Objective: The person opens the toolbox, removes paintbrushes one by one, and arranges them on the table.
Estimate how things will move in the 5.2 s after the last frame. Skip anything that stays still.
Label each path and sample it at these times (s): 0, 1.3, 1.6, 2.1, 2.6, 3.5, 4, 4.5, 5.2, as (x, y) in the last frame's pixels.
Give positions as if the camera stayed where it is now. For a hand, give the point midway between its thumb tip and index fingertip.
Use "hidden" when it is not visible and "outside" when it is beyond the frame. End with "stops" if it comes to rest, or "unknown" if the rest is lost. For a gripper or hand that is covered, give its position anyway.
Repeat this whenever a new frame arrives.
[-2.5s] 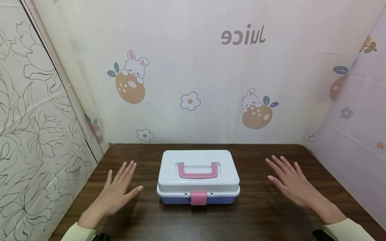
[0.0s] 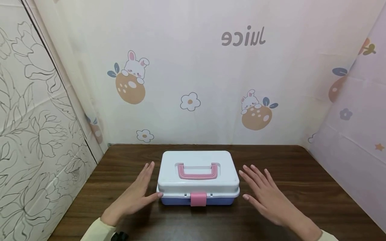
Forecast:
left hand: (163, 178) (171, 175) (172, 175) unknown
right hand: (248, 185) (228, 197) (222, 200) (214, 204) (208, 207) (200, 206) (201, 200) (201, 199) (201, 196)

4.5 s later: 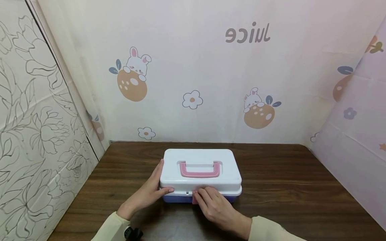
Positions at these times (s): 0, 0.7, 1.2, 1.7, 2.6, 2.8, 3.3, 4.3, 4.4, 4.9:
right hand: (203, 198) (203, 195) (203, 199) (201, 201) (202, 199) (202, 199) (204, 202) (217, 190) (219, 188) (229, 181)

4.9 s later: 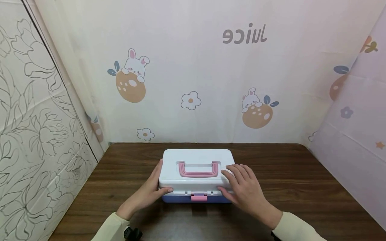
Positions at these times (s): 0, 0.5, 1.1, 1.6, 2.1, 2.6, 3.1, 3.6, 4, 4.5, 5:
right hand: (227, 181) (235, 177) (239, 173) (238, 172) (237, 173) (236, 174) (236, 174) (236, 174) (236, 173) (237, 171) (237, 167)

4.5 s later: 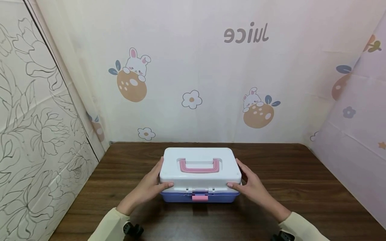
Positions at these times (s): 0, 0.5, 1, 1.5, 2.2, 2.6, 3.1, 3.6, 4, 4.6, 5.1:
white and purple toolbox with pink handle: (200, 175) (199, 175) (199, 174) (199, 174) (199, 173) (200, 172) (200, 172) (200, 172) (200, 171) (199, 168) (199, 166)
left hand: (174, 169) (173, 166) (173, 162) (173, 159) (173, 155) (170, 162) (169, 159) (169, 155) (169, 152) (169, 144) (169, 138)
right hand: (238, 171) (239, 167) (239, 164) (239, 160) (238, 156) (238, 155) (238, 156) (242, 157) (244, 154) (243, 147) (245, 145)

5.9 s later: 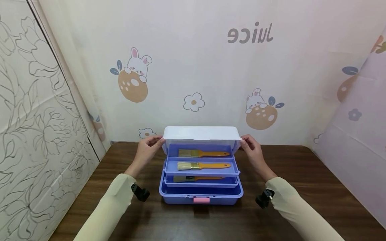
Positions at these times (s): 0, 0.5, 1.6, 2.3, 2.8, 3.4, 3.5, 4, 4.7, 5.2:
right hand: (247, 141) (246, 137) (245, 134) (243, 131) (241, 130) (240, 129) (240, 130) (238, 132) (238, 134) (237, 137)

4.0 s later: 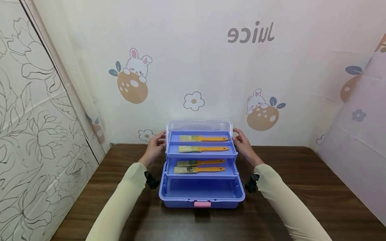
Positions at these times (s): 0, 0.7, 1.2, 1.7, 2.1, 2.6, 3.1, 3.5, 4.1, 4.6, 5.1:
left hand: (171, 137) (171, 138) (172, 142) (173, 145) (173, 146) (173, 148) (173, 149) stops
right hand: (239, 133) (239, 134) (238, 138) (237, 140) (236, 142) (235, 144) (235, 145) (235, 147) (234, 147) (235, 147) (240, 147)

